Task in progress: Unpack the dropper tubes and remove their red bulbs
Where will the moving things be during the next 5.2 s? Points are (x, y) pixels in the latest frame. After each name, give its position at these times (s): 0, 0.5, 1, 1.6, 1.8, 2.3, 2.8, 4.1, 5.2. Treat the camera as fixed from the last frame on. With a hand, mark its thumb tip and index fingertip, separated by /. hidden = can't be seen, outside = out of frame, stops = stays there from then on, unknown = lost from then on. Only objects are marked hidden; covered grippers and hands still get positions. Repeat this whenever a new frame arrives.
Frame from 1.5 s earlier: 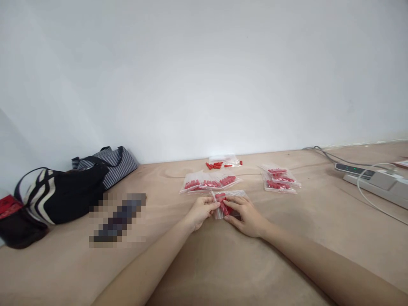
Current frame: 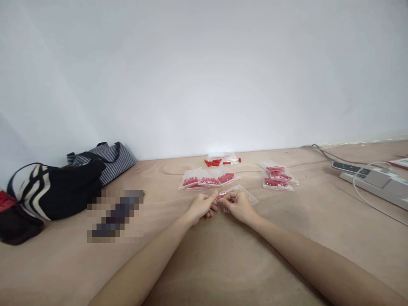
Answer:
clear zip bag of droppers: (232, 199) (233, 198) (231, 197) (231, 195) (232, 196) (231, 197) (228, 201) (225, 210) (223, 206)
left hand: (220, 192)/(218, 206) (223, 198)/(220, 205) (224, 196)/(219, 205) (223, 197)/(219, 203) (225, 198)/(218, 203) (217, 202)/(213, 199) (213, 198)/(215, 200) (219, 217)/(220, 200) (222, 214)/(222, 201)
right hand: (220, 198)/(222, 207) (217, 206)/(220, 207) (224, 200)/(225, 210) (224, 199)/(223, 204) (228, 195)/(226, 200) (233, 194)/(230, 187) (241, 207)/(237, 206) (243, 209)/(240, 208) (234, 215)/(236, 205)

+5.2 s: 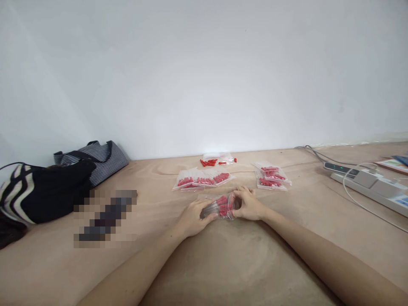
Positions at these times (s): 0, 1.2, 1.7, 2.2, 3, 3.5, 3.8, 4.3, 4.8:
bunch of red-bulb droppers: hidden hidden (230, 202) (238, 199) (261, 180) (246, 189) stops
bunch of red-bulb droppers: hidden hidden hidden hidden (213, 200) (213, 201) (213, 201) (213, 200) (223, 205)
left hand: (216, 215)/(217, 202) (215, 213)/(216, 202) (214, 213)/(216, 202) (214, 213)/(215, 201) (205, 210)/(206, 199) (205, 210)/(206, 199) (205, 210)/(206, 199) (205, 210)/(207, 198) (211, 214)/(213, 201)
right hand: (229, 216)/(231, 206) (228, 210)/(225, 201) (227, 208)/(226, 206) (236, 206)/(237, 201) (258, 180)/(257, 181) (246, 184)/(246, 181) (251, 183)/(251, 183) (241, 191)/(240, 193) (226, 210)/(221, 206)

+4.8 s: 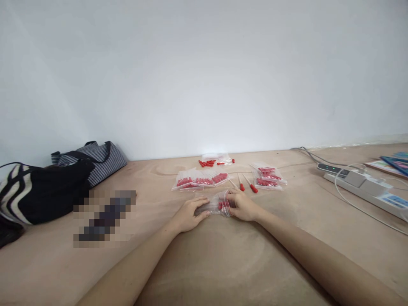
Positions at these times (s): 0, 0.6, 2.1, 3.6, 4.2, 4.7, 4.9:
clear zip bag of droppers: (214, 205) (214, 203) (192, 200) (175, 196) stops
clear zip bag of droppers: (219, 177) (219, 177) (219, 177) (216, 214) (209, 212) stops
bunch of red-bulb droppers: (221, 205) (250, 190) (238, 191) stops
left hand: (210, 213)/(211, 201) (207, 212)/(209, 200) (200, 215)/(200, 206) (224, 232)/(221, 221) (229, 209)/(226, 216) (229, 207)/(226, 214) (227, 204)/(225, 212)
right hand: (224, 209)/(220, 205) (252, 194)/(246, 190) (237, 184)/(236, 186) (239, 204)/(236, 207) (232, 205)/(236, 216) (230, 202)/(235, 213) (231, 201)/(236, 213)

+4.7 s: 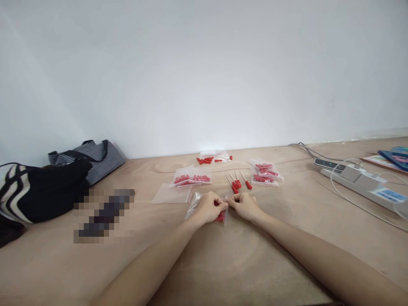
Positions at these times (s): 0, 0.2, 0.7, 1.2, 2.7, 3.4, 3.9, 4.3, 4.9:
bunch of red-bulb droppers: hidden hidden hidden hidden (221, 201) (255, 179) (250, 178) (247, 181) (246, 183)
left hand: (225, 204)/(223, 210) (223, 200)/(222, 208) (221, 204)/(223, 208) (215, 217)/(217, 200) (208, 212)/(211, 201) stops
right hand: (226, 198)/(231, 209) (228, 197)/(232, 209) (227, 202)/(228, 211) (229, 204)/(230, 203) (218, 209)/(214, 206) (251, 185)/(250, 184) (245, 178)/(246, 181) (244, 180)/(245, 183) (219, 208)/(215, 204)

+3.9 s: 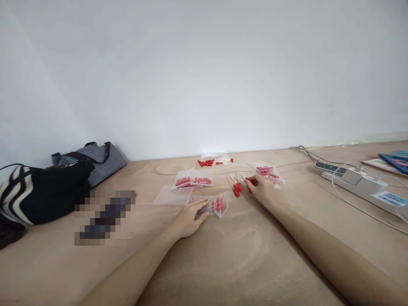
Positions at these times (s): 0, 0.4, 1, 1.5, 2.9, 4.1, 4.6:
clear zip bag of droppers: (212, 206) (212, 206) (211, 206) (211, 207) (213, 203) (175, 200) (171, 201)
bunch of red-bulb droppers: (217, 204) (217, 204) (216, 205) (222, 206) (250, 179) (245, 183) (250, 183)
left hand: (208, 214)/(210, 202) (208, 213)/(210, 202) (209, 214)/(211, 202) (209, 214)/(211, 204) (204, 206)/(210, 202) (182, 198)/(179, 189) (202, 186)/(203, 188)
right hand: (246, 181)/(247, 183) (245, 182)/(246, 186) (220, 211)/(217, 206) (219, 216)/(221, 210) (247, 179)/(245, 182) (240, 187)/(240, 188) (233, 200)/(229, 200)

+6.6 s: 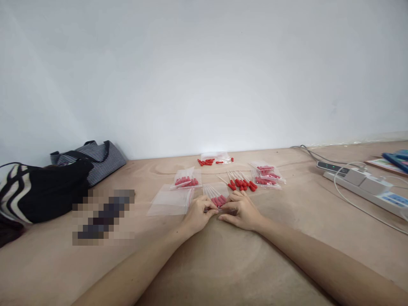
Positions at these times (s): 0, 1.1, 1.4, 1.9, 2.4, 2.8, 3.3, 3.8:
clear zip bag of droppers: (217, 198) (217, 198) (217, 198) (218, 197) (218, 198) (226, 204) (222, 208) (216, 206)
left hand: (217, 210)/(218, 212) (214, 207)/(215, 209) (214, 208)/(214, 211) (214, 208)/(217, 211) (216, 215)/(216, 205) (219, 223)/(223, 205) (216, 222)/(222, 221) (210, 218)/(218, 210)
right hand: (220, 216)/(221, 212) (219, 210)/(220, 212) (218, 209)/(216, 210) (219, 206)/(221, 211) (221, 204)/(220, 206) (239, 215)/(233, 222) (241, 209)/(237, 212) (228, 208)/(228, 209)

